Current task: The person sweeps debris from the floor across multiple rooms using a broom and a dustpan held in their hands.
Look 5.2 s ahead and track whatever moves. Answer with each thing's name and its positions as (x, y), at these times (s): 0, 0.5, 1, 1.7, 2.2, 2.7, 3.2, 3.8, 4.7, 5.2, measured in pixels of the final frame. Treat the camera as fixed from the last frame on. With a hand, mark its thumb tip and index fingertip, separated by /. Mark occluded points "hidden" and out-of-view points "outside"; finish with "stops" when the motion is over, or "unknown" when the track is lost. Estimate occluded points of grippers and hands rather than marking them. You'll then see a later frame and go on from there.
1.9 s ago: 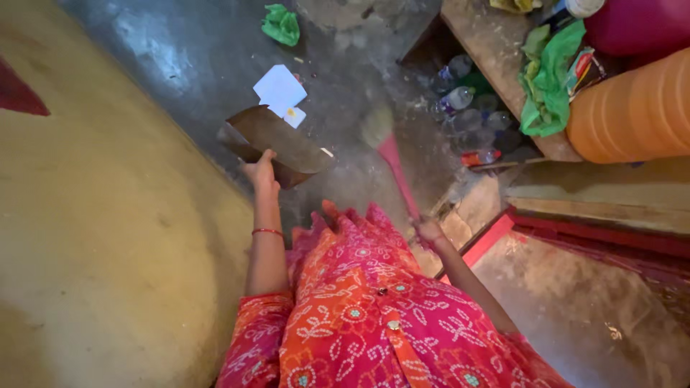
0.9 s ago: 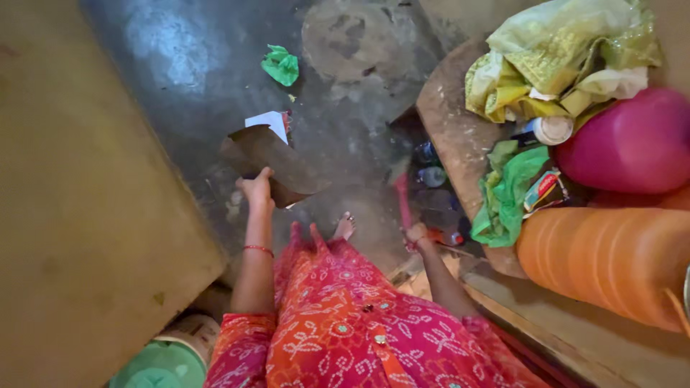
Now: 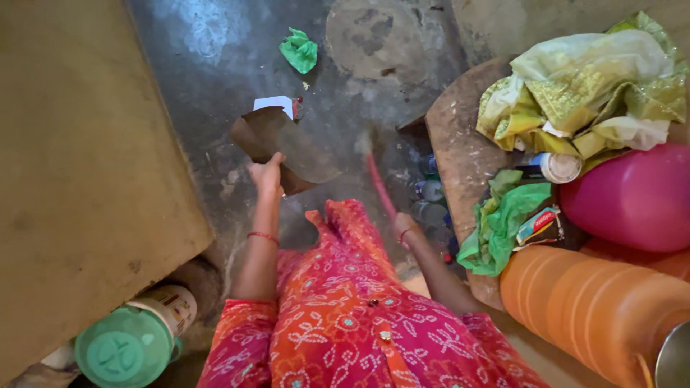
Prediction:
pink-handled grass broom: (373, 170) (390, 154) (362, 103) (362, 52) (441, 44) outside (481, 25) outside outside outside
dark metal dustpan: (284, 150) (275, 140) (273, 118) (284, 51) outside outside outside outside outside outside
left hand: (281, 156)/(261, 153) (275, 143)/(251, 142) (272, 123)/(260, 121) (284, 50)/(260, 54) (289, 0)/(268, 2) outside outside outside outside outside
right hand: (388, 220)/(392, 222) (385, 193)/(385, 197) (379, 170)/(381, 170) (380, 108)/(381, 110) (415, 71)/(413, 76) (406, 61)/(405, 56) (450, 34)/(455, 34) (459, 7)/outside outside outside

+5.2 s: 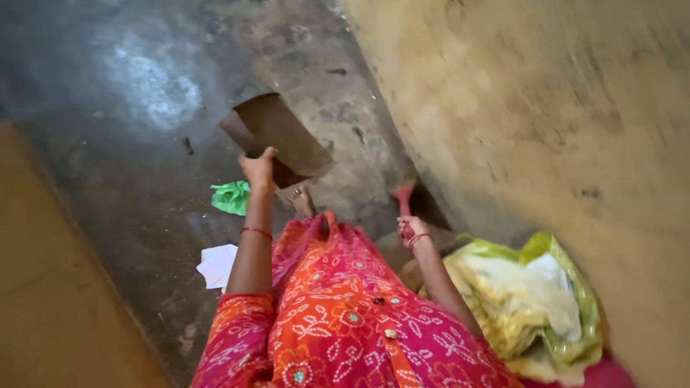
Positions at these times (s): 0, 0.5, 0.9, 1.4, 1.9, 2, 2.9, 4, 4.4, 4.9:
pink-handled grass broom: (403, 198) (301, 113) (376, 120) (366, 59) (332, 63) (317, 69) (314, 91) (237, 34) outside outside
dark metal dustpan: (277, 138) (234, 117) (216, 114) (244, 115) (268, 133) (270, 134) (271, 123) (194, 75) (165, 57) (154, 11)
left hand: (273, 150)/(252, 146) (240, 120)/(218, 127) (221, 117)/(202, 125) (244, 118)/(229, 131) (269, 145)/(248, 158) (271, 145)/(252, 157) (267, 135)/(259, 146) (188, 79)/(176, 96) (159, 63)/(149, 78) (149, 19)/(140, 45)
right hand: (395, 213)/(399, 216) (351, 187)/(348, 175) (379, 156)/(381, 159) (412, 119)/(410, 111) (379, 106)/(385, 107) (379, 106)/(380, 98) (384, 114)/(382, 110) (329, 50)/(335, 51) (345, 11)/(348, 15) outside

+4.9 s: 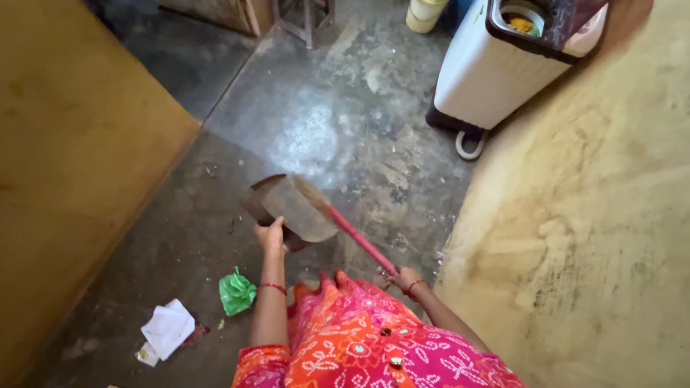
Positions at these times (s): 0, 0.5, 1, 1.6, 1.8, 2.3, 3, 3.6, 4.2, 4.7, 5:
pink-handled grass broom: (340, 221) (456, 234) (388, 182) (451, 183) (402, 161) (458, 130) (391, 70) (369, 63) (375, 108) (373, 183) (428, 208)
dark metal dustpan: (291, 210) (315, 199) (337, 182) (337, 164) (340, 154) (334, 117) (317, 98) (331, 153) (356, 194) (375, 249) (387, 270)
left hand: (281, 215)/(264, 215) (310, 205)/(290, 205) (332, 190)/(315, 189) (335, 173)/(318, 173) (336, 159)/(319, 160) (331, 122)/(317, 126) (315, 105)/(301, 113) (338, 154)/(329, 171) (370, 202)/(359, 215) (392, 261)/(392, 269) (409, 278)/(408, 289)
right hand: (385, 277)/(387, 271) (447, 252)/(447, 255) (439, 235)/(442, 236) (453, 213)/(447, 216) (432, 207)/(438, 207) (457, 149)/(456, 152) (419, 107)/(422, 110) (397, 82)/(402, 82) (384, 122)/(388, 116) (422, 130)/(417, 124) (429, 143)/(421, 138)

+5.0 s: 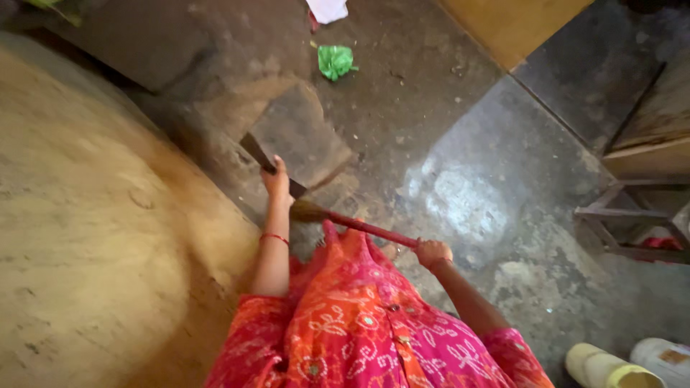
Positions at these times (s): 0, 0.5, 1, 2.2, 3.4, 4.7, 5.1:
pink-handled grass broom: (343, 221) (434, 186) (307, 190) (336, 139) (366, 102) (352, 50) (233, 3)
dark metal dustpan: (295, 140) (276, 144) (257, 144) (228, 141) (217, 90) (175, 50) (176, 8)
small crumpled green plastic bag: (335, 61) (335, 61) (335, 61) (335, 61) (335, 61) outside (467, 38)
left hand: (279, 153)/(270, 157) (265, 157)/(252, 162) (249, 153)/(234, 160) (231, 157)/(213, 169) (217, 101)/(202, 114) (170, 54)/(160, 68) (173, 18)/(161, 29)
right hand: (413, 246)/(422, 243) (452, 239)/(461, 250) (362, 209)/(375, 206) (383, 171)/(391, 174) (401, 139)/(409, 146) (347, 104)/(354, 106) (268, 45)/(279, 53)

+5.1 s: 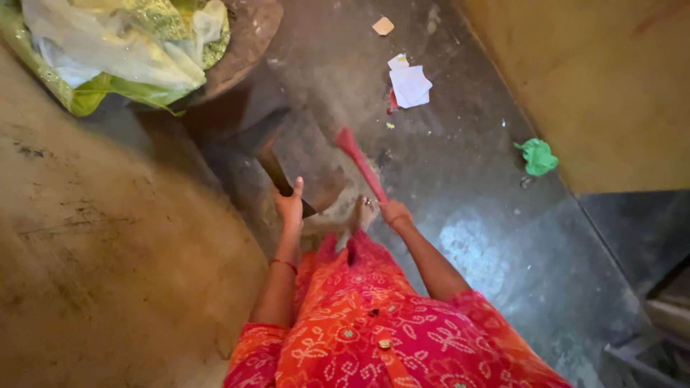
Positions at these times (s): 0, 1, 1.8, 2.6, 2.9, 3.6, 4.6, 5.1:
pink-handled grass broom: (350, 149) (408, 92) (447, 106) (413, 97) (391, 14) outside (348, 21) (441, 70)
dark metal dustpan: (302, 164) (325, 70) outside outside outside outside outside outside
large white folded paper: (410, 86) (410, 86) (481, 68) (503, 103) stops
small white paper scrap: (398, 63) (398, 63) (428, 24) outside stops
red wrapper: (392, 100) (392, 100) (473, 76) (496, 148) stops
left hand: (299, 180)/(280, 177) (326, 84)/(298, 85) (298, 7)/(278, 8) outside outside outside outside outside
right hand: (378, 202)/(384, 204) (426, 157)/(430, 168) (433, 148)/(434, 164) (404, 138)/(410, 156) (385, 73)/(389, 95) (392, 29)/(396, 40) (361, 52)/(368, 61) (429, 117)/(430, 131)

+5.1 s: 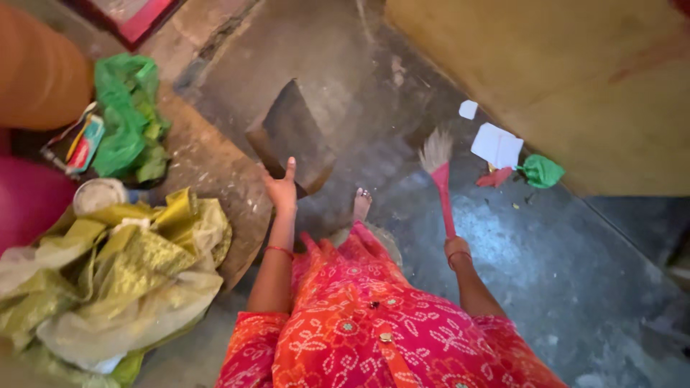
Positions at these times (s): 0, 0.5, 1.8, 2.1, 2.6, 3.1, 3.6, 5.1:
pink-handled grass broom: (440, 178) (397, 142) (458, 85) (400, 18) (430, 34) (457, 84) (498, 147) (539, 194)
dark metal dustpan: (290, 138) (338, 96) outside outside outside (397, 6) (445, 62) (520, 100)
small crumpled green plastic bag: (540, 171) (540, 171) (540, 171) (540, 171) (540, 171) (540, 171) (540, 171) (633, 156)
large white folded paper: (497, 145) (497, 145) (497, 145) (497, 145) (497, 145) (497, 145) (497, 145) (602, 177)
red wrapper: (494, 177) (494, 177) (494, 177) (494, 177) (494, 177) (494, 177) (494, 177) (591, 200)
left hand: (292, 158)/(269, 160) (332, 116)/(306, 114) (327, 9)/(297, 13) outside outside (385, 9)/(358, 1) (432, 66)/(408, 50) (522, 104)/(490, 86)
right hand: (443, 232)/(447, 241) (426, 208)/(431, 211) (440, 126)/(441, 141) (392, 80)/(396, 91) (416, 76)/(415, 83) (426, 135)/(429, 146) (463, 186)/(459, 197) (515, 252)/(512, 260)

